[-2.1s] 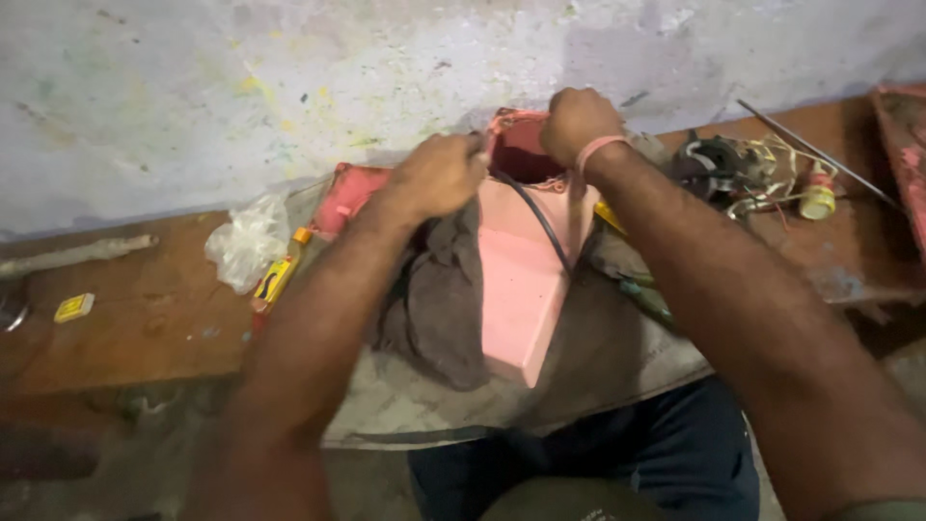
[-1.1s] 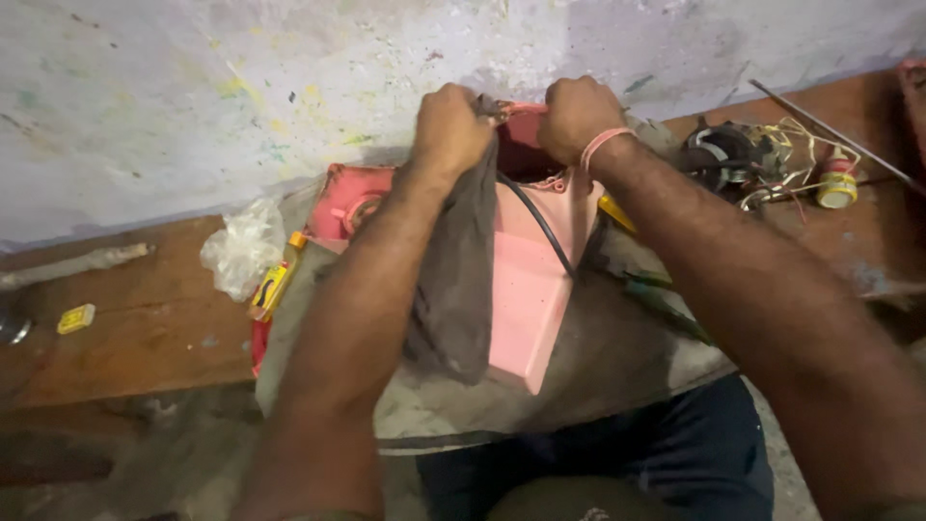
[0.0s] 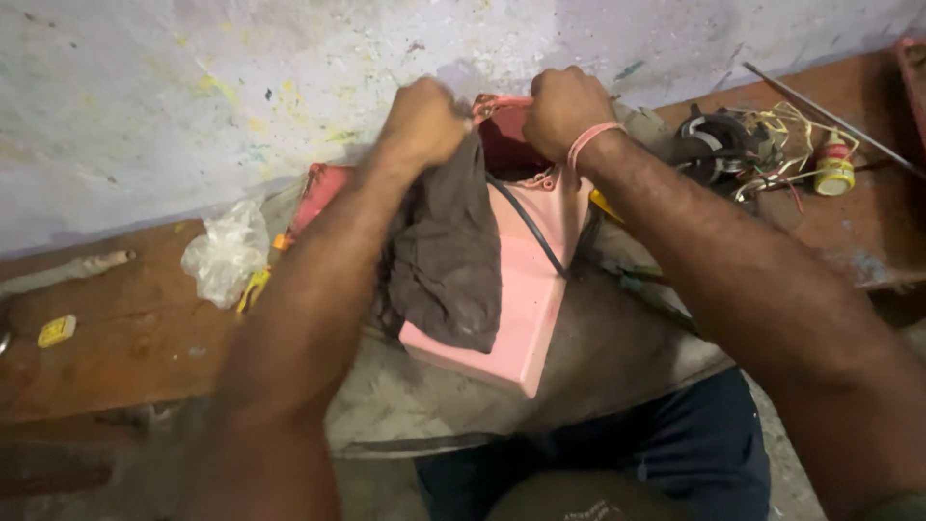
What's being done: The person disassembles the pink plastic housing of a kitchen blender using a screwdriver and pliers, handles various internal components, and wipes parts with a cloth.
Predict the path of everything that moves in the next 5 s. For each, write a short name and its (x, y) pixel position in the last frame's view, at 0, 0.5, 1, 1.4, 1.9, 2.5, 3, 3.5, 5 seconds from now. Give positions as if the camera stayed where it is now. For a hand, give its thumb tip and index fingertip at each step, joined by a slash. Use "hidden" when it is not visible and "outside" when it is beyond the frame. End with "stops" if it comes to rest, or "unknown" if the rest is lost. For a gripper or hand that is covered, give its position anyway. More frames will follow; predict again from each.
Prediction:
dark grey-brown cloth: (449, 249) (449, 248) (452, 248) (453, 247) (453, 244) (460, 240) (432, 226) (446, 256) (444, 244)
left hand: (475, 123)/(446, 119) (471, 129)/(451, 118) (451, 134)/(460, 121) (478, 115)/(461, 106) (480, 103)/(464, 97) (481, 112)/(472, 100) (421, 63)/(429, 46) (498, 90)/(501, 88) (484, 97)/(489, 84)

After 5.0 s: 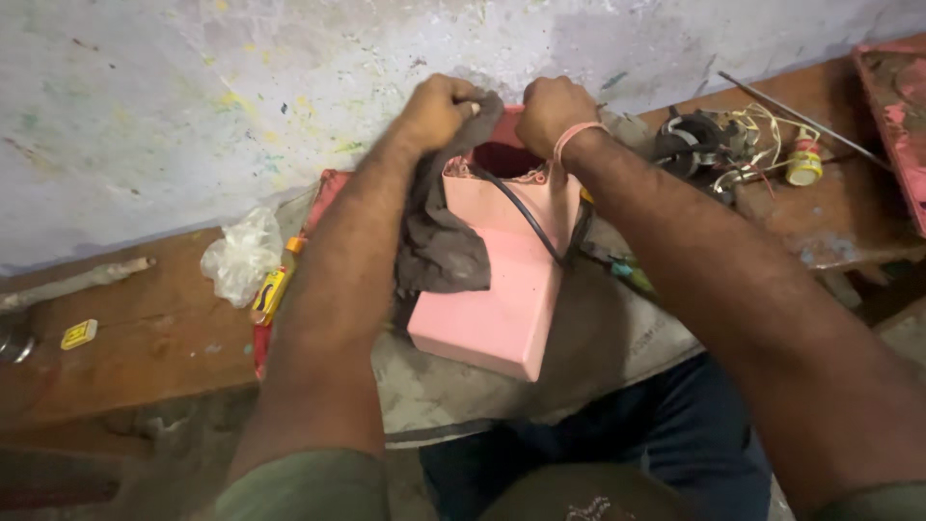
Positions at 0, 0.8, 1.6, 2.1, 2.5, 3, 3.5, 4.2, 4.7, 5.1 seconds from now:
dark grey-brown cloth: (437, 234) (440, 257) (434, 249) (438, 263) (390, 243) stops
yellow-handled screwdriver: (586, 195) (586, 195) (586, 195) (586, 195) (586, 195) (598, 197) (606, 255) (561, 207) (531, 200) (533, 197)
left hand: (471, 108)/(475, 96) (486, 103)/(480, 106) (432, 161)/(440, 139) (461, 201)/(454, 188) (390, 197)/(363, 190) (400, 225)/(394, 225) (501, 271)/(504, 233) (473, 191)/(431, 164) (467, 182)/(452, 156) (471, 182)/(453, 162)
right hand: (534, 122)/(533, 116) (532, 126)/(534, 121) (531, 122)/(534, 117) (531, 121)/(531, 116) (546, 63)/(560, 65) (616, 222)/(620, 206) (592, 267)/(614, 246) (597, 232)/(577, 205) (547, 218)/(533, 197) (544, 216)/(540, 197)

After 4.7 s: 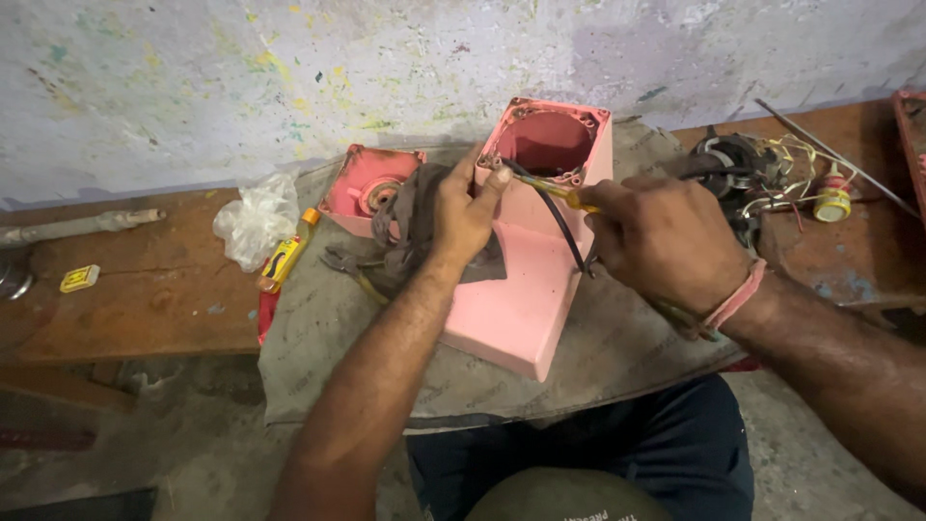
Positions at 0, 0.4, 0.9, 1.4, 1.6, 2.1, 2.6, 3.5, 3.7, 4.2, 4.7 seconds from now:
yellow-handled screwdriver: (582, 200) (582, 197) (579, 182) (588, 192) (583, 187) (581, 179) (554, 169) (608, 108) (601, 98) (614, 92) (605, 120)
left hand: (506, 172)/(493, 143) (511, 172)/(493, 149) (512, 166)/(499, 149) (516, 172)/(491, 148) (512, 169)/(494, 151) (510, 164)/(496, 158) (493, 168)/(486, 153) stops
right hand: (596, 221)/(583, 197) (591, 218)/(587, 197) (598, 199)/(571, 176) (608, 218)/(596, 191) (601, 208)/(584, 183) (592, 196)/(581, 175) (560, 185)/(546, 156) (550, 115)/(553, 117) (525, 147)/(547, 118) (555, 125)/(564, 113) (555, 120)/(554, 117)

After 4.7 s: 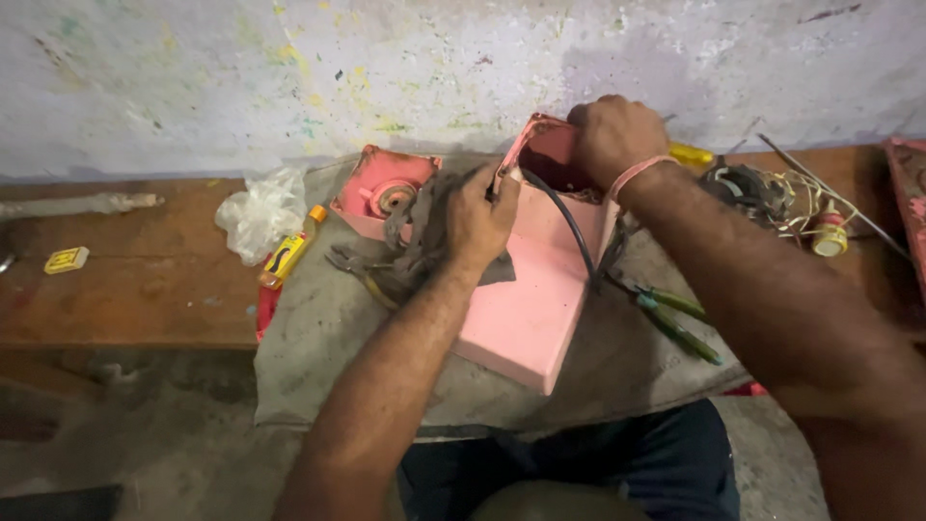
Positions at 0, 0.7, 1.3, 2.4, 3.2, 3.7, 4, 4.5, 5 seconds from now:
yellow-handled screwdriver: (629, 140) (617, 133) (618, 129) (612, 27) (540, 13) (585, 32) (580, 32) (547, 22) (622, 35)
right hand: (580, 136)/(578, 134) (570, 128)/(565, 126) (559, 124)/(566, 126) (563, 74)/(565, 81) (530, 62)/(533, 73) (566, 63)/(559, 67) (553, 72)/(560, 78) (544, 77)/(544, 76) (623, 53)/(622, 57)

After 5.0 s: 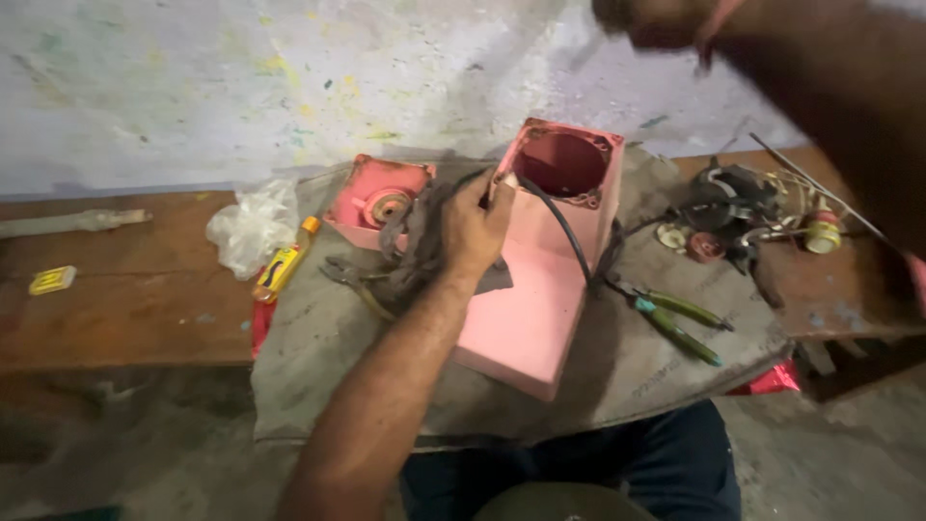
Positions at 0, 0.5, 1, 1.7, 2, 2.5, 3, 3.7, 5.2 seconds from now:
yellow-handled screwdriver: (617, 46) (706, 62) (667, 51) (692, 100) (707, 102) (640, 128) (631, 124) (692, 141) (461, 84)
left hand: (509, 181)/(504, 169) (512, 181)/(505, 168) (511, 184)/(507, 178) (513, 182)/(506, 171) (513, 183)/(508, 172) (517, 179)/(511, 172) (518, 181)/(516, 173) (519, 183)/(496, 149) (467, 74)/(458, 71)
right hand: (619, 64)/(618, 67) (677, 110)/(661, 103) (638, 110)/(616, 111) (653, 170)/(611, 168) (662, 176)/(615, 162) (607, 209)/(586, 190) (600, 207)/(588, 196) (610, 108)/(610, 138) (586, 145)/(594, 135)

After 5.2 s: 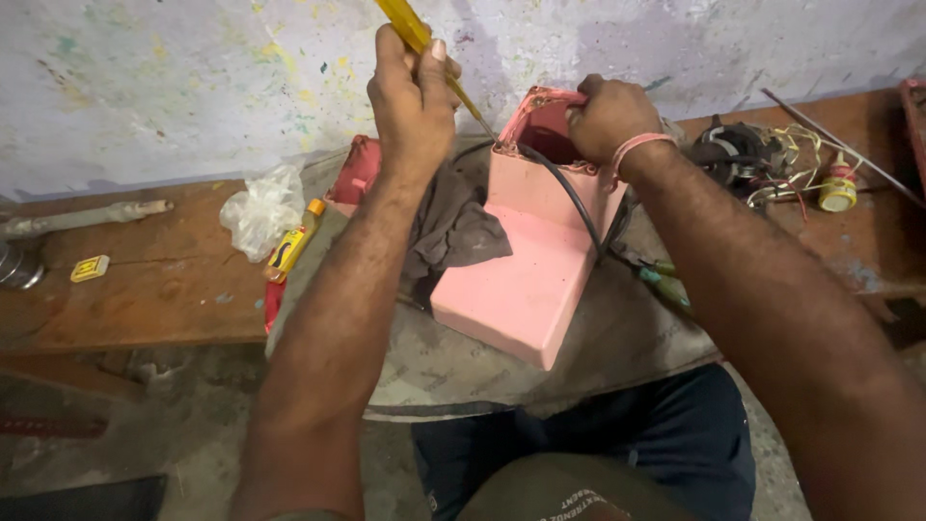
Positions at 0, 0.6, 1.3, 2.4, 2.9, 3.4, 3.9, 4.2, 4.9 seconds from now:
pink plastic blender housing: (531, 229) (535, 229) (531, 229) (549, 215) (529, 232) stops
yellow-handled screwdriver: (430, 52) (492, 63) (484, 78) hidden hidden (510, 104) (539, 154) (575, 166) (599, 159)
left hand: (434, 41)/(426, 39) (503, 69)/(494, 67) (498, 89)/(485, 65) (535, 83)/(524, 87) (529, 47)/(526, 68) (535, 104)/(535, 111) (545, 170)/(560, 124) (516, 176)/(498, 133) (512, 180)/(501, 143)
right hand: (575, 107)/(585, 97) (573, 110)/(584, 95) (570, 115)/(583, 100) (578, 99)/(594, 85) (569, 113)/(577, 105) (571, 104)/(588, 84) (546, 181)/(556, 152) (594, 180)/(581, 155) (613, 171)/(618, 153)

